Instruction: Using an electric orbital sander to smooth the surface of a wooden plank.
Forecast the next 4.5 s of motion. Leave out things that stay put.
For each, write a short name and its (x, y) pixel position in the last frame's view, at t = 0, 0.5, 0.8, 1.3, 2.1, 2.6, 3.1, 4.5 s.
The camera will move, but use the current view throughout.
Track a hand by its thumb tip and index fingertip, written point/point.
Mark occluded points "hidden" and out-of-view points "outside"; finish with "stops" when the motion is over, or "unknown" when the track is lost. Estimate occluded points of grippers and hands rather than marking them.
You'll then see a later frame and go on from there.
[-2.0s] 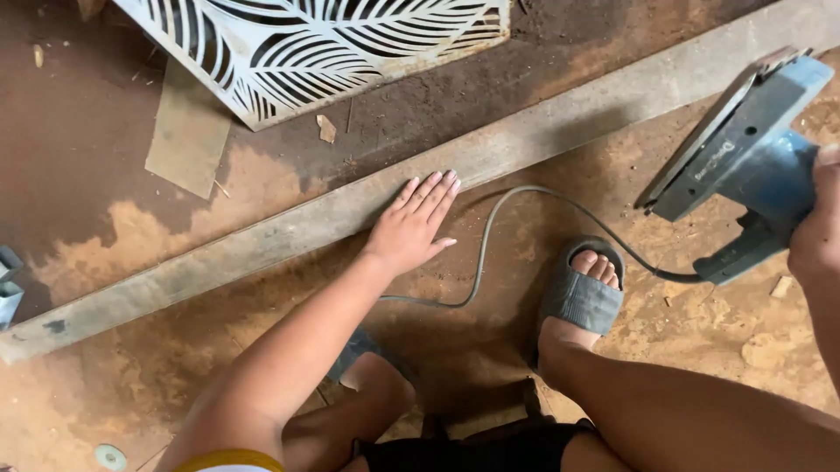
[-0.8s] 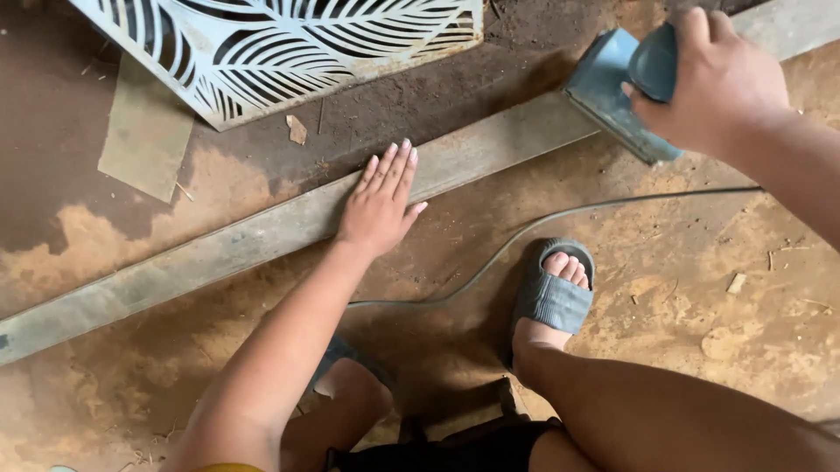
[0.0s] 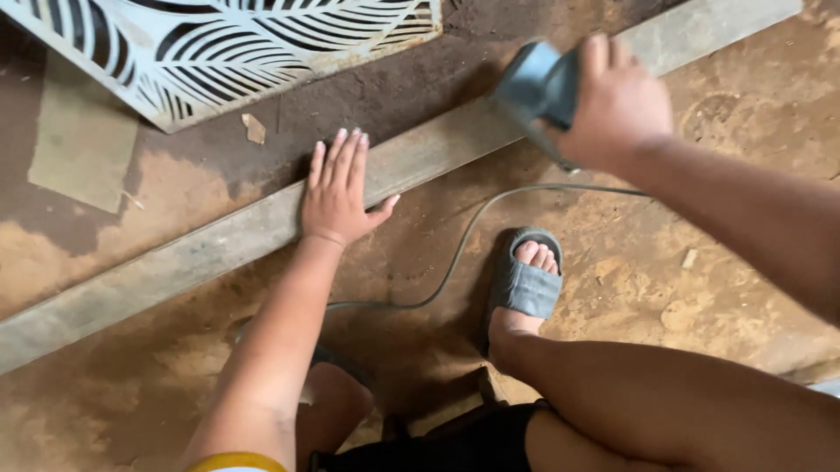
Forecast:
blue electric orbital sander: (558, 94) (518, 92) (557, 78) (558, 91) (560, 84) (583, 78) (563, 79) (495, 102)
right hand: (540, 126)/(586, 56) (509, 124)/(543, 48) (533, 102)/(586, 15) (540, 106)/(596, 24) (537, 98)/(595, 50) (556, 82)/(623, 35) (542, 89)/(602, 18) (494, 133)/(517, 45)

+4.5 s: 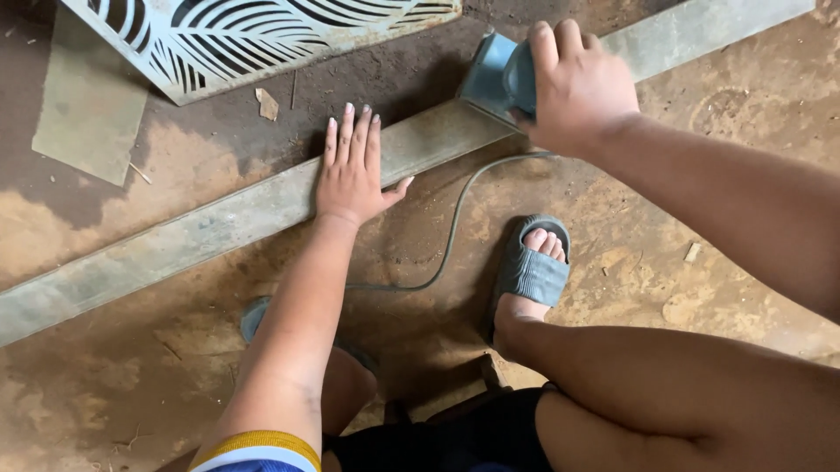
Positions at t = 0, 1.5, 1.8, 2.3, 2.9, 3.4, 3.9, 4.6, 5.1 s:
blue electric orbital sander: (518, 84) (538, 78) (512, 129) (518, 125) (537, 83) (544, 83) (555, 88) (514, 127) (523, 122)
right hand: (516, 115)/(545, 27) (529, 114)/(561, 27) (509, 158)/(506, 87) (514, 153)/(519, 77) (528, 123)/(558, 35) (534, 128)/(566, 36) (543, 125)/(580, 44) (509, 154)/(525, 82) (519, 153)/(537, 80)

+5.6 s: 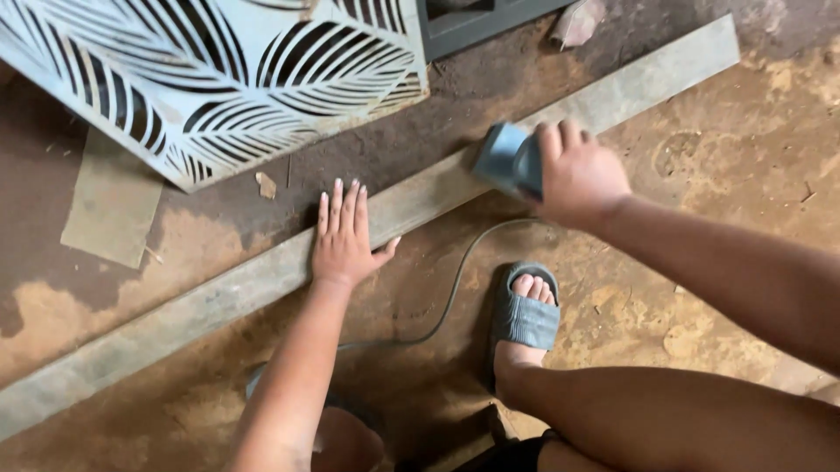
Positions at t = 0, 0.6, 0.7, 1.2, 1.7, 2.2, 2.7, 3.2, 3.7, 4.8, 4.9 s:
blue electric orbital sander: (525, 164) (550, 122) (557, 113) (533, 132) (516, 163) (501, 163) (503, 150) (483, 160) (485, 179) (538, 125) (532, 138)
right hand: (529, 199)/(552, 127) (540, 152)/(582, 86) (542, 146)/(586, 78) (521, 169)/(540, 99) (506, 185)/(492, 133) (491, 182)/(469, 144) (492, 176)/(473, 121) (472, 185)/(448, 138) (472, 194)/(441, 162) (526, 154)/(538, 87) (518, 167)/(528, 99)

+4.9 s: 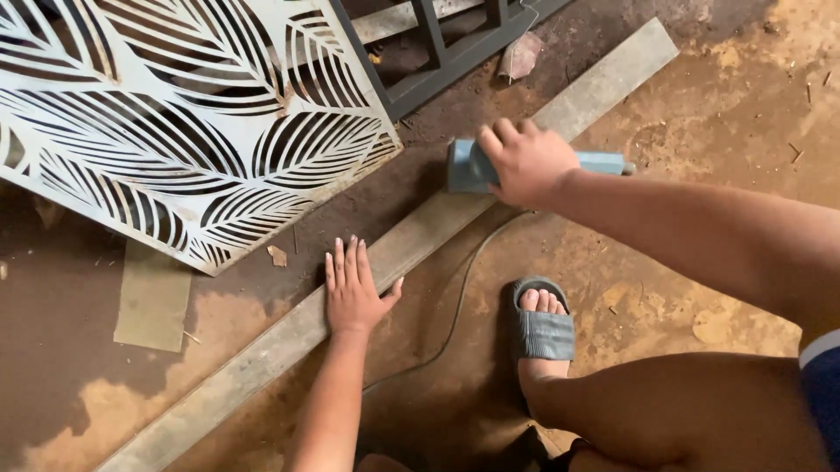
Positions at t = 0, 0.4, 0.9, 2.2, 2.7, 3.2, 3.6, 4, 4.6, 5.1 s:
blue electric orbital sander: (499, 165) (489, 164) (489, 170) (556, 118) (497, 195) (534, 147) (520, 171) (515, 178) (513, 172) (494, 178)
left hand: (401, 278)/(361, 242) (401, 279)/(361, 243) (401, 278)/(361, 242) (401, 279)/(361, 240) (400, 278)/(361, 242) (401, 279)/(362, 243) (402, 278)/(363, 243) (403, 279)/(366, 239) (414, 275)/(381, 232) (396, 290)/(363, 245)
right hand: (494, 192)/(485, 133) (482, 192)/(473, 135) (480, 198)/(470, 143) (551, 112)/(577, 69) (489, 219)/(483, 165) (523, 162)/(547, 113) (504, 192)/(519, 135) (499, 201)/(512, 144) (498, 195)/(509, 142) (475, 197)/(475, 144)

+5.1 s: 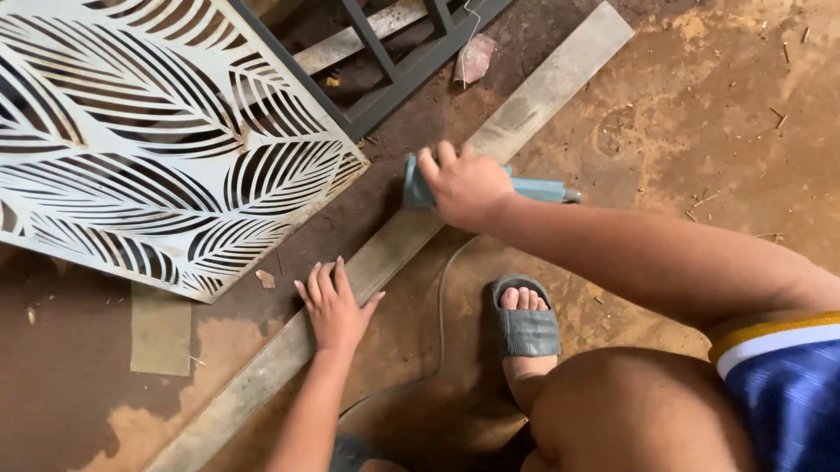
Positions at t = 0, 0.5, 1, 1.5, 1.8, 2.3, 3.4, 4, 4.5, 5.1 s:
blue electric orbital sander: (453, 184) (454, 171) (464, 217) (524, 126) (549, 142) (517, 147) (500, 162) (505, 147) (507, 149) (499, 148)
long wooden plank: (335, 302) (335, 302) (335, 305) (289, 370) (286, 367) stops
left hand: (379, 299)/(340, 260) (372, 306)/(335, 269) (378, 302)/(346, 259) (358, 342)/(319, 309) (363, 333)/(316, 298) (355, 282)/(320, 267) stops
right hand: (437, 204)/(429, 153) (444, 197)/(443, 140) (458, 239)/(450, 188) (531, 129)/(545, 72) (555, 145)/(575, 95) (503, 175)/(493, 117) (479, 175)/(481, 124) (495, 158)/(505, 109) (498, 161)/(511, 113) (488, 160)/(493, 106)

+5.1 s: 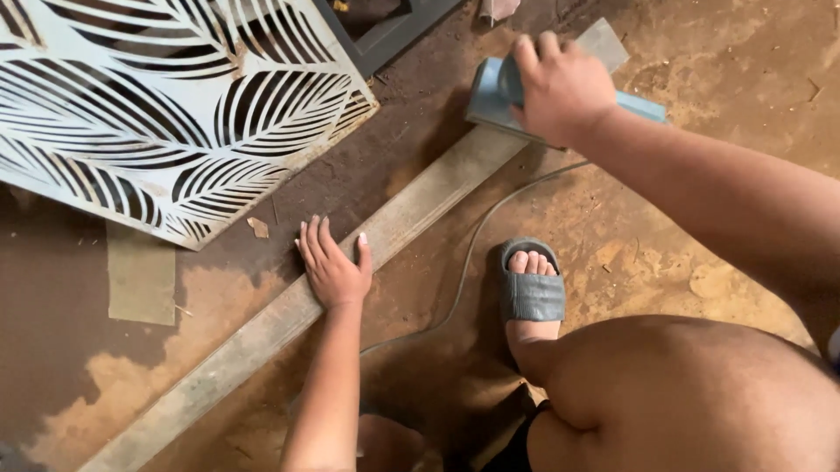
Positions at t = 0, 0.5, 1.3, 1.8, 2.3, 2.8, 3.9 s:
blue electric orbital sander: (525, 97) (533, 105) (551, 94) (540, 101) (556, 91) (547, 113) (525, 117)
right hand: (511, 111)/(524, 47) (523, 116)/(541, 54) (536, 108)/(559, 46) (522, 114)/(542, 55) (541, 104)/(567, 43) (537, 125)/(557, 62) (509, 130)/(526, 68)

